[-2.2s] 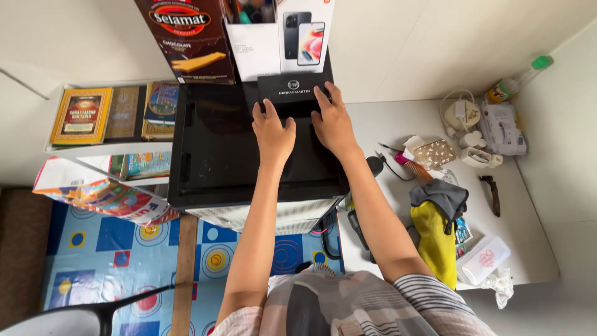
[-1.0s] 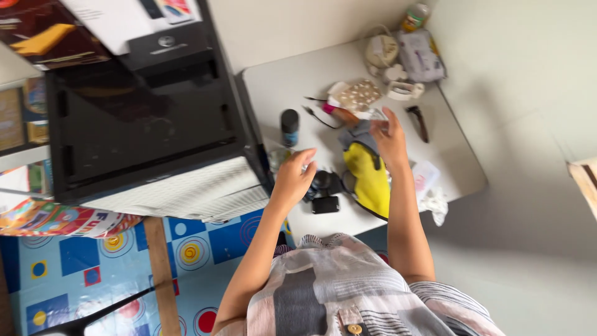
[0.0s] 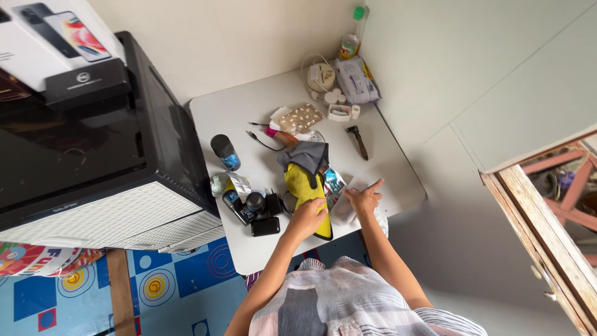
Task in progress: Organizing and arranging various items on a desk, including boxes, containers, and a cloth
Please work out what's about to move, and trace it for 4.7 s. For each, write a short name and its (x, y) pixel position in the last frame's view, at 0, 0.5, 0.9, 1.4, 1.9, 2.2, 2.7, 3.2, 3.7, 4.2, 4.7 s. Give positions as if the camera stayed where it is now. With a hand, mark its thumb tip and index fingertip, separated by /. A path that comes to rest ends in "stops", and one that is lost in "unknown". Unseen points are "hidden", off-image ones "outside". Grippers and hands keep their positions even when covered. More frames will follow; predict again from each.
translucent plastic glasses case: (351, 203) (348, 180) (307, 192) (259, 195) (244, 147) (243, 160) (248, 166) (259, 194) (251, 172) (256, 164) (279, 180)
yellow and grey cloth: (306, 182) (306, 182) (306, 182) (309, 178) (278, 178) (255, 168) (252, 175) (289, 150) (291, 158) (305, 167) (328, 134)
left hand: (328, 210)/(327, 202) (324, 209)/(323, 201) (307, 189)/(305, 184) (246, 197)/(250, 178) (241, 159)/(245, 146) (242, 157)/(248, 144) (243, 167)/(248, 155) (256, 192)/(264, 173) (245, 174)/(252, 155) (254, 175)/(205, 156) (266, 191)/(263, 173)
right hand: (344, 192)/(383, 180) (341, 169)/(360, 160) (321, 162)/(309, 167) (308, 167)/(316, 159) (292, 173)/(287, 149) (244, 146)/(256, 121) (248, 181)/(252, 156) (277, 141)/(288, 119) (275, 157)/(288, 139) (275, 180)/(302, 156) (318, 131)/(325, 129)

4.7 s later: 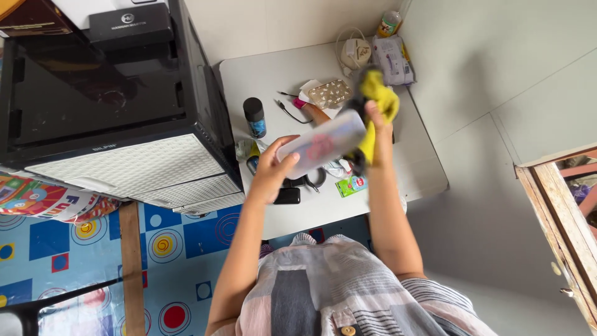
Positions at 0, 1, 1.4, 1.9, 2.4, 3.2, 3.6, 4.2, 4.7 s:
translucent plastic glasses case: (320, 145) (326, 141) (334, 145) (322, 122) (343, 155) (326, 155) (302, 137) (150, 85) (143, 63)
yellow and grey cloth: (375, 105) (361, 110) (362, 118) (352, 143) (370, 120) (333, 160) (324, 149) stops
left hand: (303, 155)/(301, 137) (320, 167)/(314, 134) (345, 175)/(319, 132) (323, 133)/(303, 118) (334, 162)/(328, 148) (311, 162)/(306, 148) (266, 134)/(264, 128) (123, 106)/(93, 90) (116, 75)/(93, 62)
right hand: (367, 99)/(369, 101) (340, 110)/(356, 94) (356, 105)/(361, 103) (355, 119)/(336, 116) (371, 112)/(363, 105) (347, 131)/(359, 128) (332, 121)/(327, 108) (186, 82)/(193, 53) (168, 59)/(184, 40)

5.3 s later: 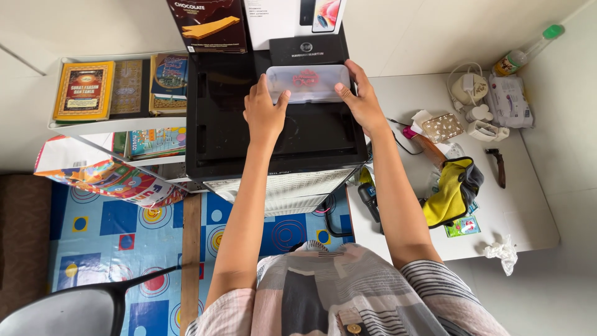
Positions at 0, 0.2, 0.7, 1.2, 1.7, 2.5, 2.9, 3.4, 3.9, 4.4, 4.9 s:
translucent plastic glasses case: (308, 83) (307, 83) (293, 90) (275, 98) (276, 103) (295, 72) (295, 68) (295, 70) (291, 89) (298, 104) (306, 86)
black Hannah Martin box: (307, 50) (307, 50) (307, 50) (303, 53) (297, 69) (328, 70) (328, 66) (328, 65) (318, 69) (302, 69) (301, 57)
left hand: (286, 91)/(263, 76) (286, 91)/(262, 75) (329, 111)/(310, 88) (301, 114)/(284, 99) (296, 122)/(287, 103) (312, 97)/(297, 69) (310, 102)/(297, 67) (307, 105)/(288, 67) (309, 115)/(288, 89) (307, 127)/(302, 103) (317, 101)/(304, 81)
right hand: (336, 83)/(346, 61) (335, 83)/(345, 61) (340, 74)/(330, 55) (342, 78)/(331, 50) (312, 90)/(319, 64) (323, 99)/(344, 83) (326, 94)/(341, 71) (332, 98)/(342, 74) (332, 96)/(339, 70) (336, 76)/(342, 75) (318, 90)/(329, 62)

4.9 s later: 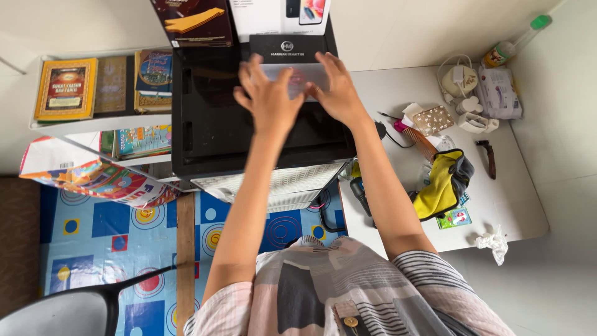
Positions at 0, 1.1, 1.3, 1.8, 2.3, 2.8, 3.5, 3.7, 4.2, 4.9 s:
translucent plastic glasses case: (294, 79) (281, 80) (250, 88) (244, 102) (233, 77) (275, 61) (285, 41) stops
black Hannah Martin box: (287, 49) (290, 41) (290, 43) (286, 57) (301, 103) (300, 104) (300, 104) (300, 104) (291, 72) (289, 68)
left hand: (305, 94)/(292, 74) (270, 99)/(248, 69) (243, 109)/(217, 84) (257, 138)/(221, 102) (216, 109)/(218, 75) (250, 82)/(231, 59) (264, 81)/(242, 57) (284, 129)/(259, 91) (268, 92)/(250, 65) (273, 81)/(245, 48)
right hand: (306, 83)/(317, 53) (315, 55)/(313, 42) (310, 60)/(311, 48) (306, 84)/(309, 52) (335, 122)/(318, 91) (315, 72)/(311, 54) (322, 70)/(327, 49) (321, 116)/(328, 75) (311, 85)/(324, 56) (309, 74)/(325, 45)

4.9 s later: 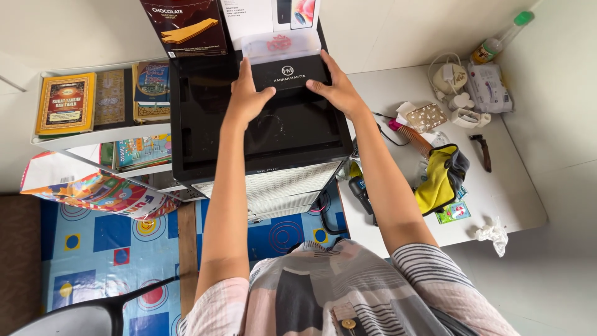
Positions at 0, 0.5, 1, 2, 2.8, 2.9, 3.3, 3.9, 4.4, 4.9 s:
yellow and grey cloth: (440, 178) (440, 178) (440, 178) (440, 184) (452, 172) (454, 164) (478, 149) (508, 160) (493, 218) (484, 203)
black and blue deodorant spray can: (368, 139) (368, 139) (368, 139) (368, 139) (358, 138) (365, 137) (472, 105) (498, 137) (468, 150) (471, 158)
left hand: (272, 88)/(244, 58) (269, 88)/(245, 59) (315, 150)/(295, 123) (376, 176)/(370, 161) (370, 138)/(349, 119) (376, 131)/(356, 121) (475, 97)/(461, 76) (516, 146)/(496, 114) (463, 143)/(449, 119) (498, 180)/(468, 147)
right hand: (307, 80)/(321, 52) (305, 83)/(322, 54) (329, 127)/(335, 98) (454, 174)/(457, 163) (454, 165)/(455, 156) (466, 162)/(468, 151) (465, 146)/(479, 119) (514, 121)/(500, 127) (473, 196)/(465, 168) (474, 174)/(472, 169)

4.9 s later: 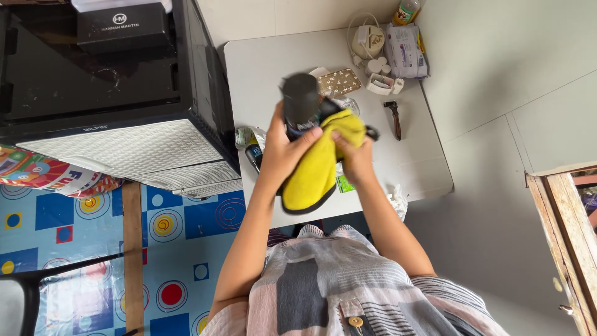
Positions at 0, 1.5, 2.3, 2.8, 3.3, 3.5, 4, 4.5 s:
yellow and grey cloth: (322, 157) (140, 221) (137, 204) (128, 144) (127, 86) (118, 48) (35, 37) (35, 37)
black and blue deodorant spray can: (302, 107) (81, 185) (134, 207) (91, 149) (33, 71) (51, 59) (48, 11) outside
left hand: (323, 129)/(299, 95) (100, 195)/(82, 167) (138, 208)/(126, 190) (123, 153)/(126, 137) (76, 82)/(78, 80) (83, 70)/(64, 58) (78, 41)/(39, 15) (37, 29)/(36, 3)
right hand: (323, 128)/(331, 125) (194, 141)/(196, 138) (195, 166)/(199, 164) (200, 137)/(205, 127) (183, 101)/(185, 86) (200, 72)/(187, 35) (98, 32)/outside outside

